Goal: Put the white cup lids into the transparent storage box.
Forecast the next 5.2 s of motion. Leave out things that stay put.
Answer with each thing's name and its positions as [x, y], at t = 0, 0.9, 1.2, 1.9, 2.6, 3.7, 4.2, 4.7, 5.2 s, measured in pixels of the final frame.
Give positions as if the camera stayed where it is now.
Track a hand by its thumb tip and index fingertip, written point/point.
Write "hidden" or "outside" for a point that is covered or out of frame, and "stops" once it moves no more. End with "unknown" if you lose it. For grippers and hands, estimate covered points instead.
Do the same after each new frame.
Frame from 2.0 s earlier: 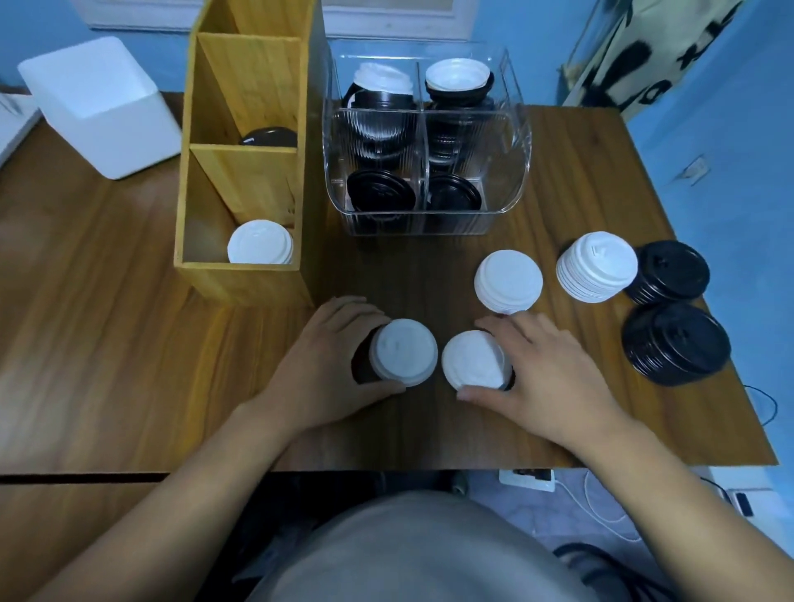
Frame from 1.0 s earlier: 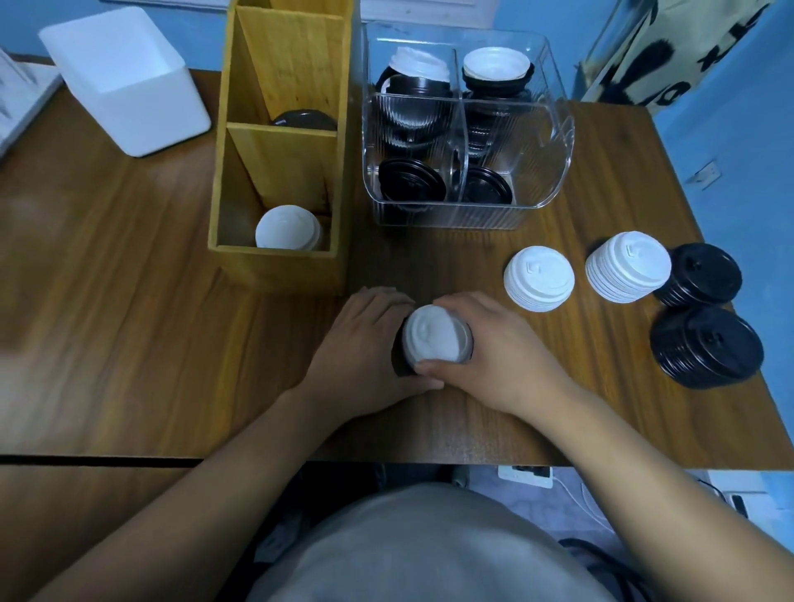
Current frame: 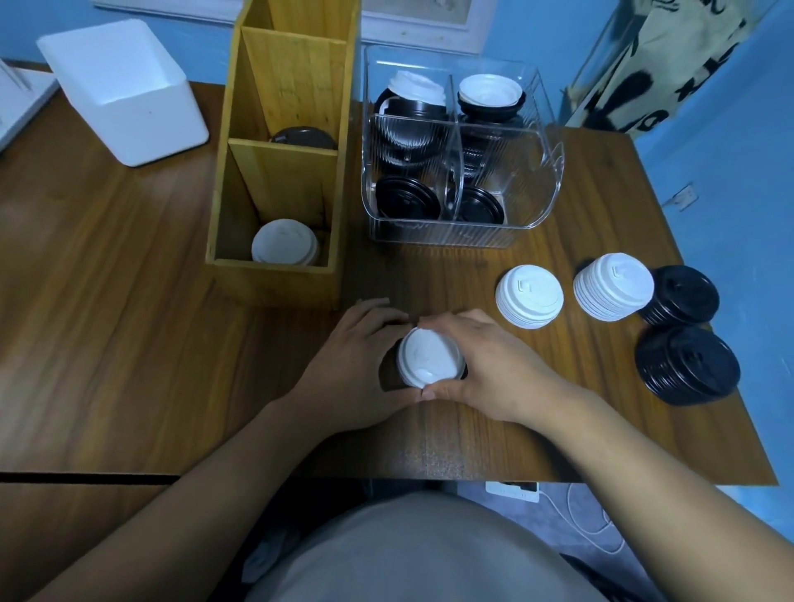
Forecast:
short stack of white lids: [431, 356] [437, 317] [437, 317] [437, 317] [414, 296] [417, 300] [420, 302] hidden hidden
short stack of white lids: [409, 367] [430, 327] [430, 327] [430, 327] [412, 308] [412, 310] [415, 312] [408, 316] [415, 324]
few nested white lids: [490, 91] [482, 86] [474, 91] [483, 44] [476, 296] [481, 356] [462, 366] [443, 306] [430, 308]
left hand: [428, 392]/[411, 326] [440, 353]/[420, 283] [446, 348]/[424, 281] [445, 345]/[423, 279] [421, 331]/[390, 262] [423, 331]/[401, 270] [426, 333]/[405, 271] [435, 342]/[408, 273] [433, 347]/[410, 275]
right hand: [421, 394]/[420, 318] [497, 117]/[488, 107] [474, 100]/[484, 101] [504, 58]/[499, 60] [485, 321]/[471, 329] [499, 366]/[499, 304] [460, 398]/[484, 308] [440, 340]/[443, 268] [432, 337]/[420, 271]

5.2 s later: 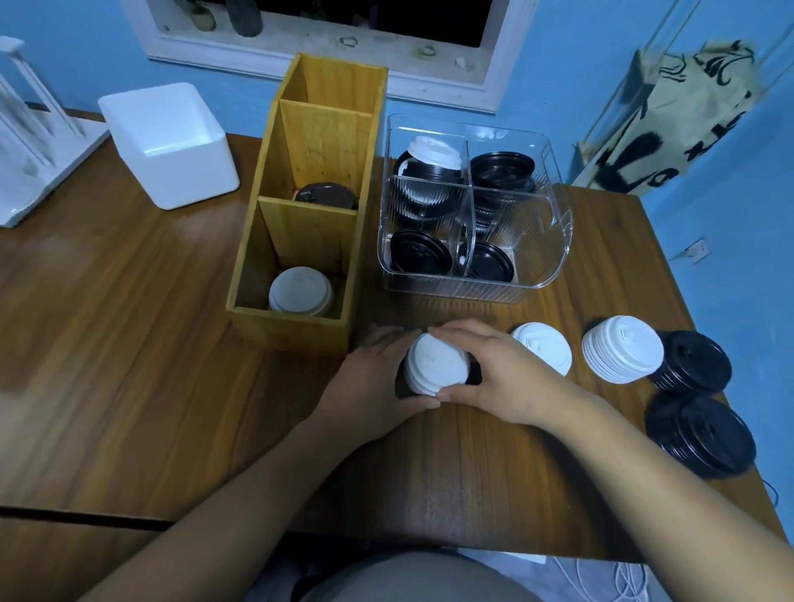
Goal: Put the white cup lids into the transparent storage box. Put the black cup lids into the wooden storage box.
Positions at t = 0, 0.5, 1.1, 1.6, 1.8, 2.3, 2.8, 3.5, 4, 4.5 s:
short stack of white lids: [422, 376] [427, 374] [549, 357] [538, 352] [539, 351] [571, 345] hidden hidden hidden hidden
few nested white lids: [438, 361] [437, 362] [556, 352] [543, 343] [543, 343] [576, 337] stops
stack of white lids: [543, 348] [543, 348] [537, 359] [533, 367] [532, 366] [564, 356] stops
few nested white lids: [434, 153] [434, 153] [434, 153] [434, 153] [434, 153] [434, 153] [434, 153] [451, 160] [452, 138] [424, 365]
few nested black lids: [501, 169] [501, 169] [501, 169] [501, 169] [501, 169] [501, 169] [501, 169] [493, 161] [522, 263] [496, 396]
left hand: [439, 401]/[419, 327] [438, 399]/[418, 335] [507, 403]/[492, 318] [536, 385]/[515, 319] [538, 384]/[523, 326] [561, 381]/[538, 316] [470, 186]/[461, 151] [459, 166]/[432, 140] [463, 155]/[430, 112] [422, 386]/[408, 345]
right hand: [439, 392]/[430, 324] [433, 396]/[426, 334] [540, 379]/[561, 318] [533, 366]/[548, 304] [533, 364]/[543, 304] [571, 360]/[573, 294] [521, 208]/[511, 193] [490, 175]/[503, 155] [507, 296]/[525, 250] [481, 429]/[517, 358]

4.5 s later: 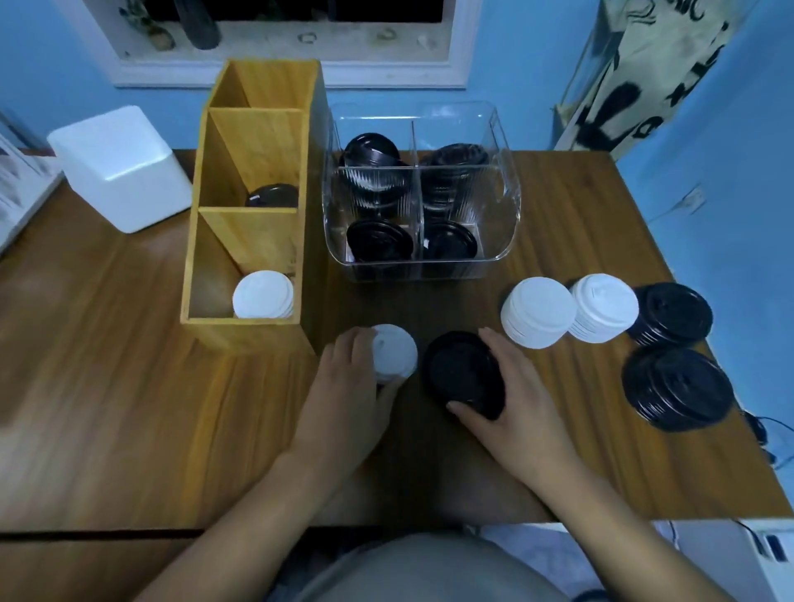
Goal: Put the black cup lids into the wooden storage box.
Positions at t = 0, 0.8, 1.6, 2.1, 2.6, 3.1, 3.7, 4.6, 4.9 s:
few nested black lids: [463, 374] [445, 366] [470, 393] [738, 389] hidden hidden hidden hidden hidden
stack of black lids: [671, 314] [671, 314] [671, 314] [671, 314] [676, 311] [666, 314] [760, 331] [693, 373] [695, 314]
wide stack of black lids: [677, 387] [677, 387] [677, 387] [677, 387] [698, 392] [697, 394] [695, 395] [667, 402] [691, 358]
left hand: [388, 373]/[371, 335] [382, 380]/[358, 339] [401, 395]/[378, 343] [616, 426]/[604, 364] [688, 428]/[665, 352] [694, 433]/[663, 355] [695, 431]/[664, 356] [695, 423]/[658, 344] [689, 397]/[665, 335]
right hand: [450, 408]/[478, 334] [456, 421]/[422, 393] [463, 430]/[462, 357] [724, 433]/[722, 351] [686, 332]/[676, 275] [676, 346]/[663, 287] [773, 369]/[784, 295] [693, 397]/[692, 331] [690, 331]/[693, 275]

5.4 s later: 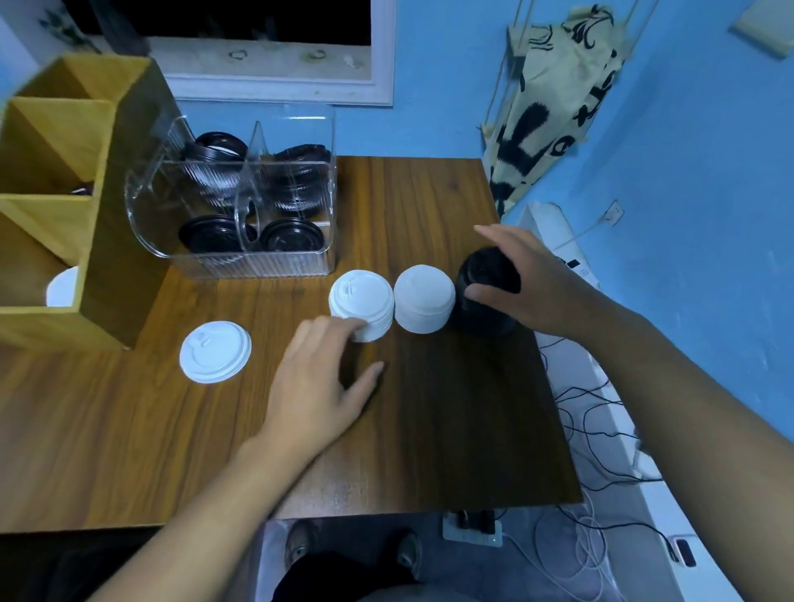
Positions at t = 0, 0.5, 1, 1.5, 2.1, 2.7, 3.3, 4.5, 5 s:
stack of white lids: [362, 312] [363, 310] [360, 313] [353, 312] [341, 315] [328, 309] [328, 309] [392, 299] [391, 283]
tall stack of white lids: [423, 298] [409, 302] [406, 304] [364, 262] [336, 293] [315, 288] [315, 288] [388, 281] [390, 266]
few nested white lids: [215, 351] [215, 351] [215, 351] [215, 351] [215, 351] [222, 351] [230, 370] [402, 278] [405, 263]
left hand: [374, 365]/[358, 326] [374, 337]/[346, 276] [371, 338]/[346, 279] [365, 338]/[340, 281] [367, 335]/[343, 296] [229, 376]/[199, 313] [190, 409]/[193, 332] [401, 332]/[387, 282] [397, 320]/[383, 264]
right hand: [464, 287]/[478, 227] [399, 322]/[391, 261] [402, 333]/[389, 272] [366, 294]/[363, 235] [336, 319]/[314, 251] [318, 326]/[300, 241] [203, 401]/[216, 353] [390, 298]/[380, 249] [394, 287]/[381, 218]

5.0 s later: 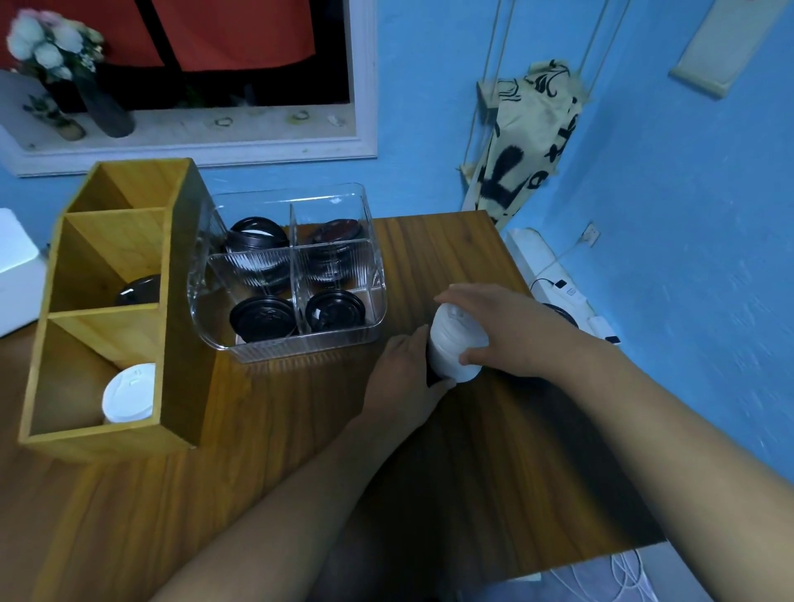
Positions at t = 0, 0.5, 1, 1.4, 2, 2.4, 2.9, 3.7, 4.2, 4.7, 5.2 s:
short stack of black lids: [335, 312] [335, 312] [335, 312] [316, 289] [320, 308] [303, 370] [298, 433] [294, 435] [295, 437] [301, 453] [307, 459]
few nested black lids: [263, 319] [263, 319] [263, 319] [263, 319] [263, 319] [263, 319] [263, 319] [242, 310] [247, 316] [366, 426] [381, 456]
left hand: [452, 381]/[431, 328] [399, 398]/[388, 349] [273, 325]/[266, 301] [284, 317]/[268, 298] [275, 384]/[266, 334] [256, 478]/[253, 413] [274, 473]/[255, 400] [280, 469]/[256, 398] [279, 471]/[260, 401] [284, 494]/[276, 416] [292, 503]/[282, 424]
right hand: [459, 355]/[436, 291] [400, 372]/[384, 326] [308, 315]/[319, 294] [308, 315]/[319, 272] [331, 304]/[322, 293] [314, 375]/[321, 399] [299, 451]/[310, 409] [225, 331]/[213, 278] [253, 320]/[236, 303] [384, 409]/[360, 395] [372, 510]/[352, 431]

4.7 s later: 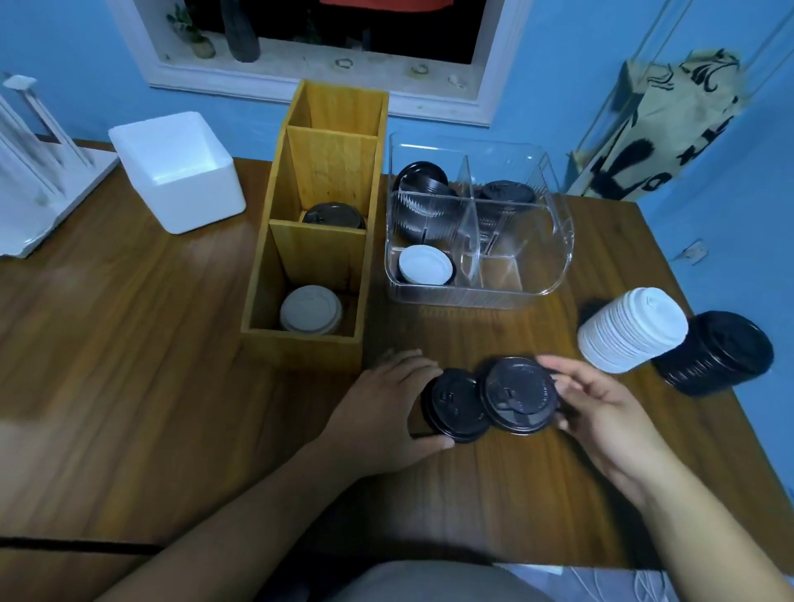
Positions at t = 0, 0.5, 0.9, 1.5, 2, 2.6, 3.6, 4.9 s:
short stack of black lids: [455, 405] [460, 413] [429, 415] [439, 418] [442, 420] [441, 422] [438, 419] [444, 410]
few nested black lids: [519, 395] [529, 425] [464, 409] [457, 406] [465, 407] [467, 411] [455, 403] [455, 401]
right hand: [556, 383]/[534, 364] [531, 475]/[519, 397] [445, 449]/[466, 367] [446, 443]/[453, 361] [457, 444]/[459, 374] [465, 450]/[453, 382] [455, 441]/[444, 374] [428, 280]/[427, 215]

